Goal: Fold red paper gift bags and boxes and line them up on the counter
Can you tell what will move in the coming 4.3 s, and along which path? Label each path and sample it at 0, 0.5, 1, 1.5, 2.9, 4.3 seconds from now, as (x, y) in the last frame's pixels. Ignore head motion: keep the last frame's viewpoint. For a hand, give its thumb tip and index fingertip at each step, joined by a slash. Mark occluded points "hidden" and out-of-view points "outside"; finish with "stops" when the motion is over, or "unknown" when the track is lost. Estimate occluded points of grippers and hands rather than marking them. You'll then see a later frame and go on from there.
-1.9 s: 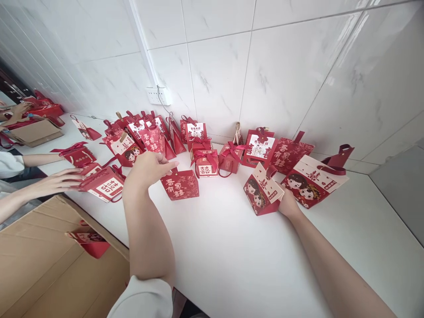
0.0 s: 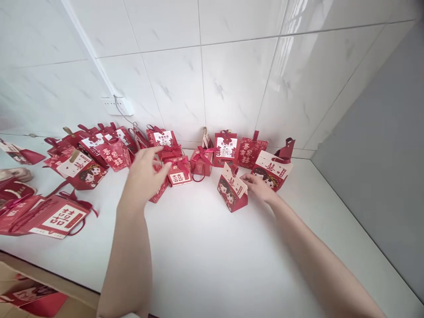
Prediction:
red gift bag with gold characters: (159, 187) (152, 181) stops
red cartoon-couple gift box: (232, 188) (228, 195) (224, 203) (224, 202) (224, 227) (225, 180)
left hand: (169, 164)/(163, 148) (210, 194)/(211, 175) (225, 190)/(222, 192) (223, 182)/(215, 193) (227, 199)/(212, 201) (215, 188)/(213, 179)
right hand: (241, 180)/(239, 183) (246, 183)/(240, 185) (242, 189)/(235, 189) (242, 187)/(231, 188) (230, 195)/(235, 198) (237, 187)/(235, 179)

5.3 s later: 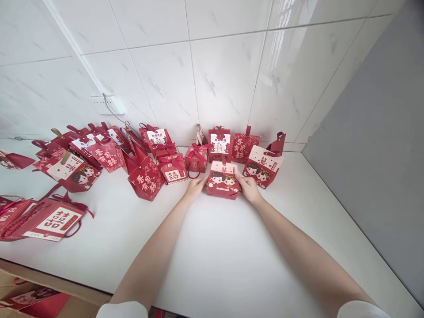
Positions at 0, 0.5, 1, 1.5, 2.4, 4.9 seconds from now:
red cartoon-couple gift box: (223, 180) (223, 177) (210, 179) (214, 186) (194, 209) hidden
left hand: (208, 177)/(211, 183) (209, 179)/(213, 176) (204, 175)/(209, 167) (205, 183)/(205, 165) (179, 172)/(176, 183) unknown
right hand: (237, 175)/(241, 190) (239, 178)/(235, 179) (220, 199)/(209, 193) (226, 189)/(233, 171) (207, 203)/(209, 204) (213, 203)/(214, 202)

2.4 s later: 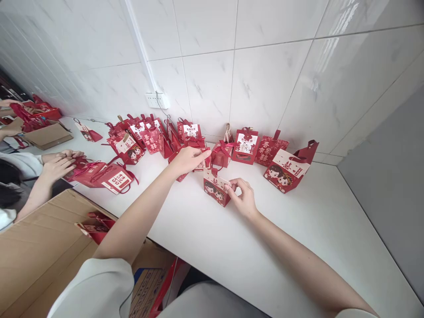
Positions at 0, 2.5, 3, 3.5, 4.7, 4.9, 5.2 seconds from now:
red cartoon-couple gift box: (217, 188) hidden (91, 241) stops
red cartoon-couple gift box: (286, 171) (286, 171) (286, 171) (283, 171) (236, 180) (235, 181) (238, 177)
right hand: (228, 186)/(229, 188) (231, 191)/(232, 191) (260, 161)/(264, 155) (295, 162)/(293, 161) (246, 162)/(239, 162) (244, 161)/(239, 161) (247, 163)/(243, 155)

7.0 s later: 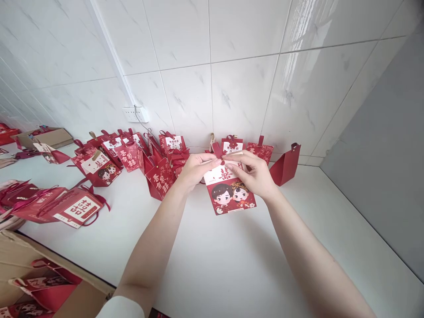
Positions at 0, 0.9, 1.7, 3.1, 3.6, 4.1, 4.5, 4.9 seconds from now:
red cartoon-couple gift box: (229, 188) (221, 181) (226, 192) (229, 203) (223, 192) (225, 191) (226, 200) (232, 199)
left hand: (223, 162)/(222, 165) (214, 155)/(212, 153) (225, 178)/(225, 178) (229, 186)/(225, 188) (223, 176)/(219, 180) (212, 181)/(216, 174) (214, 190)/(217, 189) (228, 188)/(231, 177)
right hand: (231, 166)/(223, 159) (224, 171)/(215, 158) (233, 179)/(233, 180) (234, 184)/(236, 187) (231, 175)/(228, 179) (240, 174)/(232, 168) (241, 188)/(233, 189) (240, 172)/(240, 180)

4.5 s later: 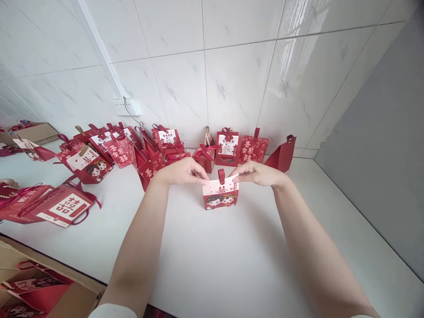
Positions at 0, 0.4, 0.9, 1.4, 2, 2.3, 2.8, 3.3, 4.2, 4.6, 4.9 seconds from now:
red cartoon-couple gift box: (221, 193) (226, 192) (226, 190) (224, 187) (222, 188) (222, 187) (220, 188) (219, 188) (226, 187) (220, 180) (221, 186)
left hand: (208, 184)/(211, 183) (222, 181)/(226, 170) (223, 176)/(223, 176) (221, 171)/(220, 173) (220, 170)/(218, 173) (220, 171)/(218, 173) (224, 172)/(217, 172) (223, 172)/(215, 174) (226, 169)/(214, 175) (225, 168)/(209, 174) (216, 177)/(212, 175)
right hand: (236, 180)/(227, 182) (234, 164)/(235, 172) (233, 169)/(235, 174) (234, 165)/(229, 167) (232, 167)/(224, 170) (232, 167)/(224, 171) (229, 168)/(222, 171) (227, 170)/(220, 172) (226, 159)/(219, 159) (229, 162)/(220, 155) (231, 171)/(229, 164)

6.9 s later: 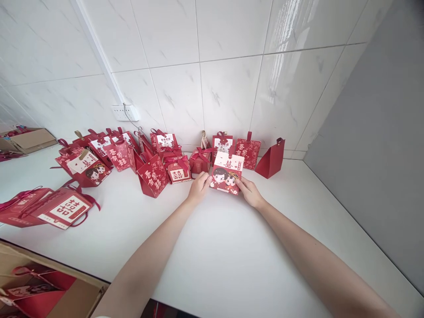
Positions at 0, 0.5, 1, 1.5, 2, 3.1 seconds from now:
red cartoon-couple gift box: (227, 173) (226, 175) (222, 182) (222, 177) (223, 174) (233, 176)
left hand: (210, 178)/(209, 185) (217, 188)/(215, 187) (212, 199)/(212, 192) (212, 184)/(209, 171) (224, 193)/(217, 192) (212, 184)/(209, 190)
right hand: (238, 181)/(232, 183) (236, 184)/(236, 186) (236, 194)/(236, 193) (239, 182)/(244, 196) (232, 191)/(235, 194) (228, 192)/(229, 197)

